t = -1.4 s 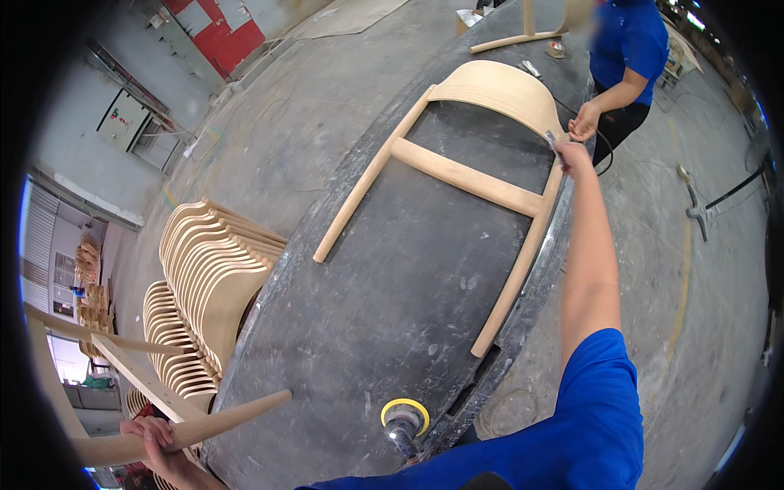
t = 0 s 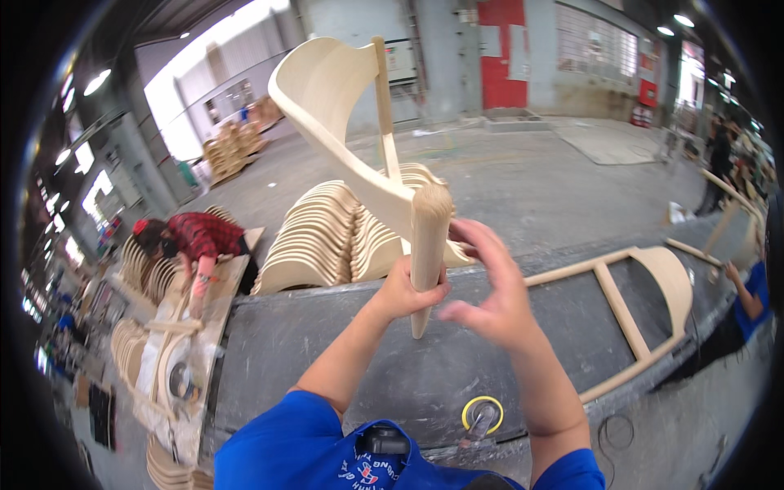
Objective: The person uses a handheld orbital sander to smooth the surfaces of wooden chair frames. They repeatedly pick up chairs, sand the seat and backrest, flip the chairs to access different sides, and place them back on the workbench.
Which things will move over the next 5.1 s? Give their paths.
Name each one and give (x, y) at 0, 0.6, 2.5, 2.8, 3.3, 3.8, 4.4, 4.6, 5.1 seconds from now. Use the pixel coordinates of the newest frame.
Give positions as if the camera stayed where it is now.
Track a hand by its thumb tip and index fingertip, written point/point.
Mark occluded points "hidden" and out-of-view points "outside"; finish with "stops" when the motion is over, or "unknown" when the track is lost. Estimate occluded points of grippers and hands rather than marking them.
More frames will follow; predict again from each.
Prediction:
wooden chair back frame: (361, 165) (303, 164) (290, 212) (314, 219) (246, 234) (213, 246) (290, 215) (291, 213) (293, 208)
orbital sander with yellow pad: (481, 418) (481, 418) (481, 418) (481, 418) (481, 418) (481, 418) (512, 404) (511, 404) (354, 405)
left hand: (447, 291)/(440, 284) (235, 250)/(279, 195) (217, 243)/(210, 195) (212, 242)/(230, 206) (193, 297)/(218, 277) (129, 290)/(150, 276) (130, 287)/(153, 280) (128, 290)/(151, 282) (167, 286)/(166, 283)
right hand: (443, 298)/(460, 235) (340, 320)/(359, 291) unknown

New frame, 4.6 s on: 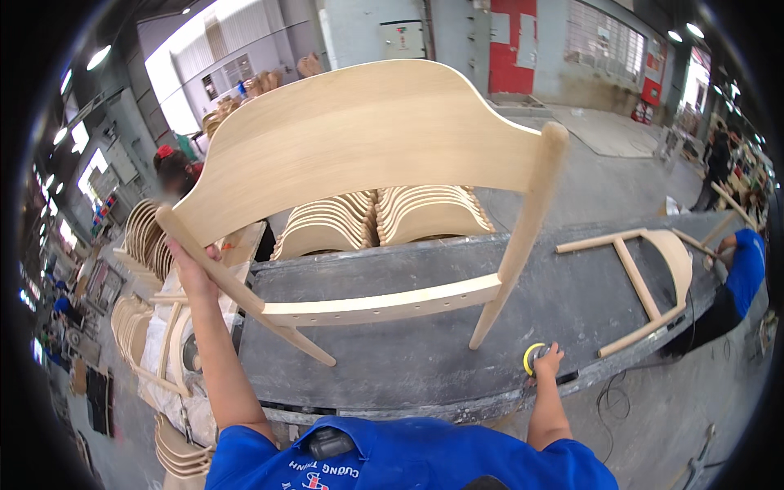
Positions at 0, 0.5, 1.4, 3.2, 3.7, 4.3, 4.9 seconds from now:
wooden chair back frame: (364, 162) (380, 154) (363, 167) (380, 180) (368, 177) (391, 171) (352, 184)
orbital sander with yellow pad: (538, 359) (484, 319) (523, 222) (259, 226) (219, 228) (246, 245) (390, 203)
left hand: (165, 240)/(194, 230) (219, 232)/(215, 231) (228, 244)/(221, 234) (189, 262)/(236, 254) (197, 253)/(242, 248) (201, 247)/(235, 227) (245, 245)/(242, 238)
right hand: (537, 360)/(555, 343) (487, 343)/(512, 303) (491, 196)/(517, 147) (303, 239)/(284, 189) (253, 240)/(237, 184) (271, 265)/(256, 221) (417, 207)/(427, 153)

